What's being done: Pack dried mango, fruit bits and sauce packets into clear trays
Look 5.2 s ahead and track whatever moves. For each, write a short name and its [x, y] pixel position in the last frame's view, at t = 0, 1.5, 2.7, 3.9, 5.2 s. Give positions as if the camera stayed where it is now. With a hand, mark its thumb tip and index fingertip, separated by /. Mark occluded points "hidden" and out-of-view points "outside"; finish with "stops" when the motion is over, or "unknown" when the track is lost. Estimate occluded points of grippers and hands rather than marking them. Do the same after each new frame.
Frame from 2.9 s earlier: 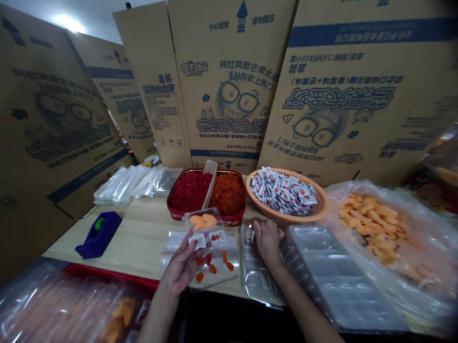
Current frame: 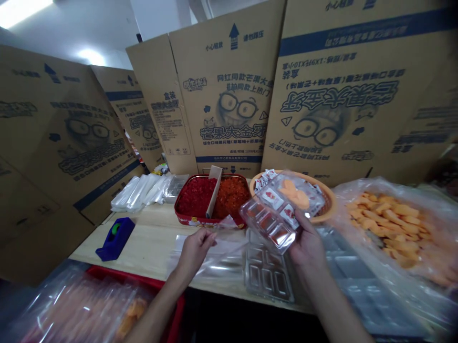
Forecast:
clear compartment tray with snacks: [279, 212] [256, 202] [238, 264] [216, 297] [132, 334]
clear plastic tray lid: [279, 212] [257, 202] [237, 264] [216, 297] [132, 334]
clear plastic bag: [211, 250] [220, 269] [232, 291] [214, 313] [130, 339]
white and red sauce packet: [290, 213] [265, 212] [251, 259] [229, 286] [153, 320]
left hand: [215, 234]/[213, 241] [217, 247]/[208, 247] [220, 253]/[222, 250] [200, 263]/[206, 250] [107, 337]/[111, 333]
right hand: [293, 210]/[293, 203] [273, 209]/[275, 198] [248, 225]/[247, 214] [226, 236]/[227, 235] [286, 236]/[283, 230]

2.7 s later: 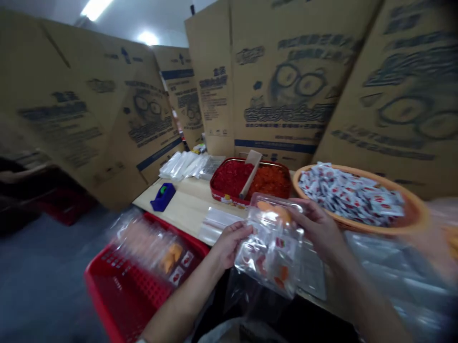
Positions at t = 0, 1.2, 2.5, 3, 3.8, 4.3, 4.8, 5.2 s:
clear compartment tray with snacks: [268, 244] [244, 262] [173, 264] [180, 258] hidden hidden hidden hidden
clear plastic tray lid: [268, 244] [244, 262] [173, 264] [180, 258] hidden hidden hidden hidden
clear plastic bag: [261, 262] [242, 271] [171, 267] [179, 258] hidden hidden hidden hidden
clear compartment tray: hidden hidden hidden [409, 308] [407, 313] [408, 306] [399, 299] [414, 304]
white and red sauce packet: [283, 245] [256, 259] [187, 262] [191, 262] hidden hidden hidden hidden
left hand: [252, 228]/[253, 228] [233, 231]/[239, 223] [157, 259]/[159, 259] unknown
right hand: [288, 210]/[288, 201] [262, 214]/[262, 215] [338, 231]/[335, 224] [388, 246]/[378, 238] [383, 245]/[377, 239] [401, 237]/[393, 233] outside/[449, 237] outside

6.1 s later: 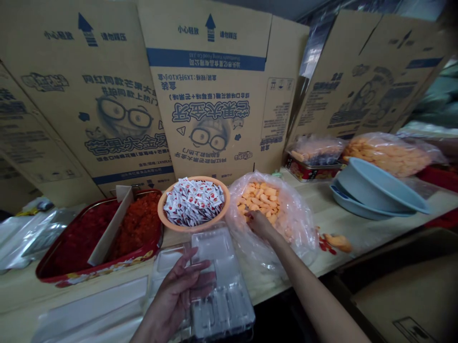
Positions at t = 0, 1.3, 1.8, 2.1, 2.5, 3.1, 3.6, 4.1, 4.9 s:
clear compartment tray: [210, 276] [209, 277] [201, 276] [189, 277] [165, 283] [140, 279] [121, 289] [98, 296] [52, 302]
dried mango pieces: [248, 216] [197, 246] [193, 246] [180, 250] [153, 254] [125, 253] [98, 260] [68, 273] [10, 290]
dried mango piece: hidden hidden [243, 211] [194, 241] [166, 247] [139, 245] [116, 252] [87, 261] [32, 272]
white and red sauce packet: hidden hidden hidden hidden hidden [181, 206] [87, 287] [68, 303] [13, 321]
white and red sauce packet: hidden hidden hidden hidden hidden hidden hidden [108, 276] [33, 300]
left hand: [200, 272]/[194, 251] [195, 279]/[190, 251] [190, 281]/[186, 253] [174, 290]/[174, 255] [144, 292]/[149, 260] [118, 286]/[125, 260] [89, 314]/[102, 269] [50, 339]/[68, 280] outside/[14, 297]

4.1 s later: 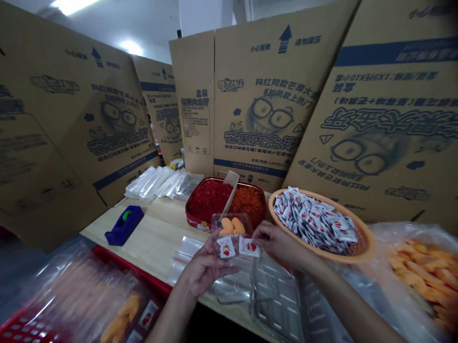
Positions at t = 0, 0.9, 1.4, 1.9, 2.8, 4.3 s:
clear compartment tray: [235, 255] [205, 236] [173, 230] [181, 223] stops
dried mango pieces: [226, 227] [197, 216] [160, 215] [170, 210] stops
dried mango piece: [238, 226] [206, 212] [170, 210] [178, 206] stops
white and red sauce packet: [226, 248] [198, 236] [162, 232] [172, 225] stops
white and red sauce packet: [249, 247] [200, 229] [179, 221] [187, 216] stops
left hand: [223, 266]/[221, 230] [200, 249]/[194, 221] [163, 239]/[156, 221] [172, 233]/[166, 216] [174, 228]/[169, 211] [173, 232]/[167, 213]
right hand: [256, 239]/[255, 240] [203, 230]/[209, 229] [217, 208]/[215, 211] unknown

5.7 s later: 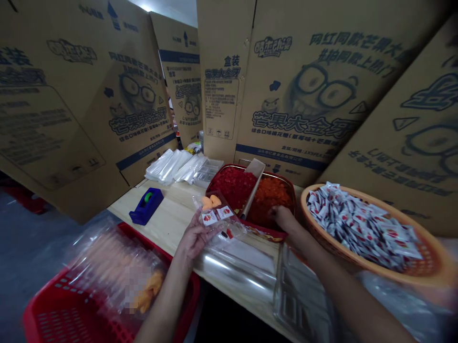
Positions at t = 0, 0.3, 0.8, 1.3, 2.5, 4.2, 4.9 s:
clear compartment tray: [218, 219] [221, 219] [221, 219] [220, 219] [225, 233] [216, 229] [229, 245]
dried mango pieces: [206, 204] [209, 204] [210, 204] [210, 204] [214, 211] [204, 209] [215, 220]
dried mango piece: [215, 201] [218, 201] [219, 201] [219, 201] [225, 209] [214, 207] [227, 218]
white and red sauce packet: [208, 218] [211, 218] [212, 217] [213, 217] [215, 229] [205, 225] [216, 239]
white and red sauce packet: [224, 212] [227, 212] [227, 212] [227, 212] [235, 224] [223, 220] [236, 234]
red fruit bits: [227, 233] [228, 234] [229, 234] hidden [234, 253] [221, 246] [234, 267]
orange fruit bits: hidden [269, 210] [237, 225] [231, 231] [220, 256] [209, 251] [220, 268]
left hand: [210, 230]/[202, 206] [211, 230]/[206, 207] [212, 230]/[208, 207] [212, 227]/[209, 206] [213, 240]/[209, 213] [203, 236]/[198, 212] [215, 250]/[212, 223]

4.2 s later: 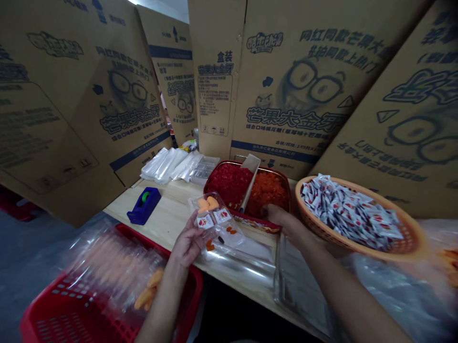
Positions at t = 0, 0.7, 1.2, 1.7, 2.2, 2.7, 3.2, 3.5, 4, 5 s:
clear compartment tray: [216, 225] [229, 239] [231, 246] [236, 248] [237, 251] [253, 279] [255, 282] [264, 289] [305, 274] [339, 263]
clear plastic tray lid: [301, 281] [301, 281] [300, 284] [304, 282] [308, 287] [260, 284] [258, 284] [267, 291] [308, 276] [344, 265]
dried mango pieces: [203, 206] [215, 216] [220, 222] [223, 225] [223, 228] [236, 242] [244, 245] [250, 247] [301, 235] [357, 231]
dried mango piece: [213, 203] [226, 213] [230, 219] [235, 221] [235, 225] hidden hidden hidden [322, 245] [382, 250]
white and red sauce packet: [205, 221] [217, 233] [219, 241] [223, 245] [223, 248] [238, 263] [240, 270] [247, 272] [292, 255] [329, 241]
white and red sauce packet: [222, 215] [236, 228] [239, 236] [243, 239] [245, 241] [255, 253] [266, 268] [274, 278] [323, 274] [360, 268]
red fruit bits: [221, 240] [235, 260] [238, 271] [243, 272] [244, 276] [250, 285] [256, 295] [263, 304] [298, 302] [321, 282]
orange fruit bits: [210, 246] [222, 261] [224, 272] [229, 275] [230, 280] [236, 291] [242, 304] [247, 313] [280, 287] [302, 257]
left hand: [204, 232]/[197, 209] [216, 244]/[212, 219] [222, 250]/[214, 224] [235, 257]/[218, 230] [236, 260]/[221, 234] [231, 258]/[230, 242] [245, 276]/[232, 244] [245, 274]/[238, 245] [257, 245]/[258, 238] [251, 248]/[254, 250]
right hand: [261, 217]/[261, 218] [261, 229]/[256, 222] [290, 240]/[291, 234] [291, 238]/[290, 236] [307, 238]/[304, 242] [231, 221]/[238, 223] [228, 223]/[236, 220] [249, 226]/[254, 221] [322, 264]/[316, 257] [363, 263]/[366, 255]

